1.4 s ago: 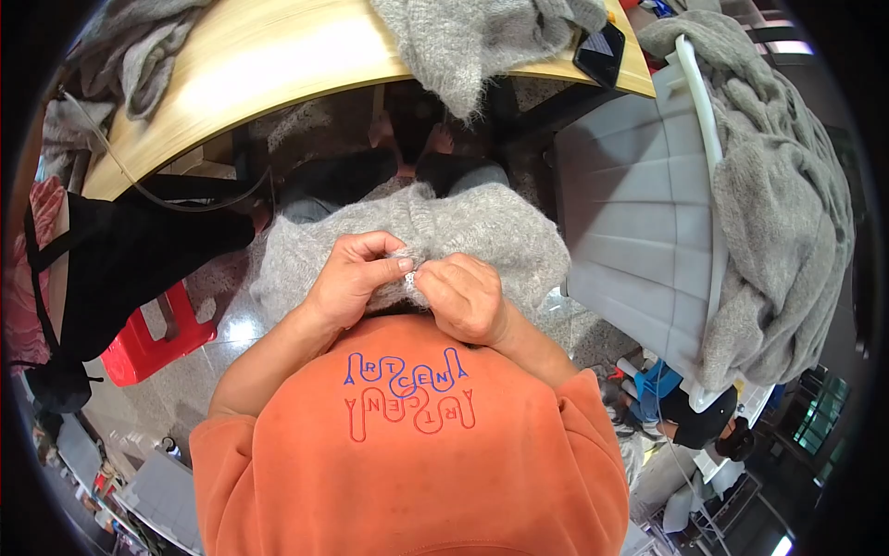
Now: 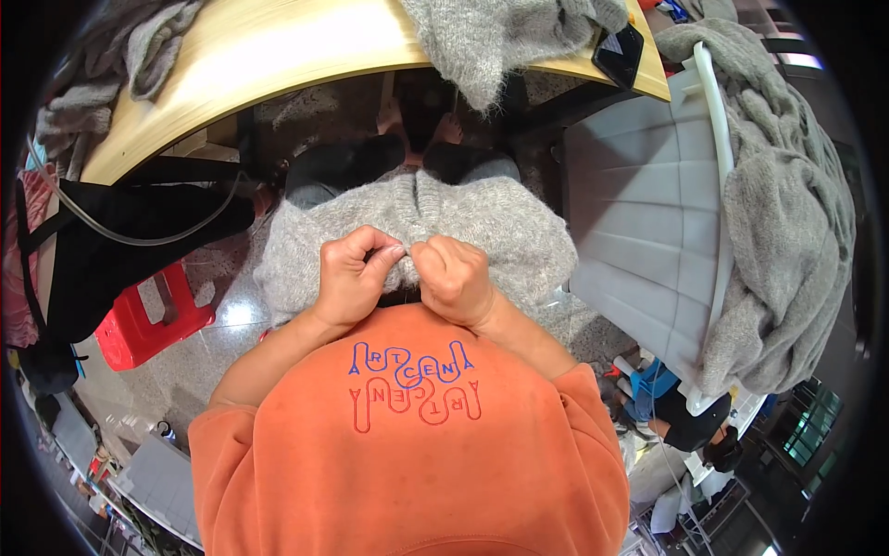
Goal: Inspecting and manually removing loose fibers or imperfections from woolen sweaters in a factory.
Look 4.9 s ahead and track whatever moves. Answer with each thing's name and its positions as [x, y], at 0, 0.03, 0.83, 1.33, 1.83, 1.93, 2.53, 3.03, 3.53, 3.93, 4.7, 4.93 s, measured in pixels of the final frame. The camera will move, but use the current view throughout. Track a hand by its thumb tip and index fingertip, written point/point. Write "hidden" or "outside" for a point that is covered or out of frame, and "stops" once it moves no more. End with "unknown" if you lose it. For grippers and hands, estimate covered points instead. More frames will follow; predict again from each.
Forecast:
left hand: [398, 253]/[395, 252] [399, 252]/[395, 251] [372, 243]/[364, 241] [403, 262]/[396, 259] [397, 254]/[397, 255] [392, 248]/[394, 252] [403, 261]/[403, 258] [394, 250]/[396, 249] [376, 231]/[383, 219] [372, 226]/[381, 215] [406, 253]/[407, 259] [404, 248]/[407, 254]
right hand: [430, 268]/[416, 254] [431, 267]/[417, 254] [503, 239]/[508, 215] [419, 261]/[419, 256] [414, 254]/[415, 252] [415, 254]/[414, 254] [413, 257]/[411, 256] [446, 263]/[458, 236] [468, 277]/[463, 249] [486, 262]/[480, 245] [430, 272]/[424, 261] [431, 268]/[424, 259]

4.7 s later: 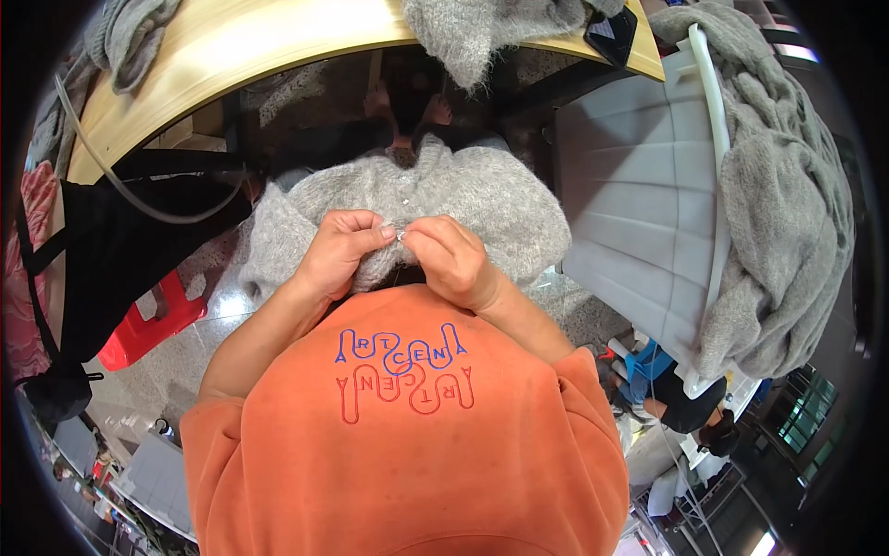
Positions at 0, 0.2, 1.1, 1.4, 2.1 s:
left hand: [394, 233]/[395, 239] [392, 229]/[395, 235] [384, 232]/[386, 226] [385, 246]/[388, 234] [376, 237]/[382, 234]
right hand: [419, 252]/[412, 241] [421, 248]/[412, 239] [407, 243]/[393, 235] [414, 245]/[393, 239] [410, 244]/[401, 238]

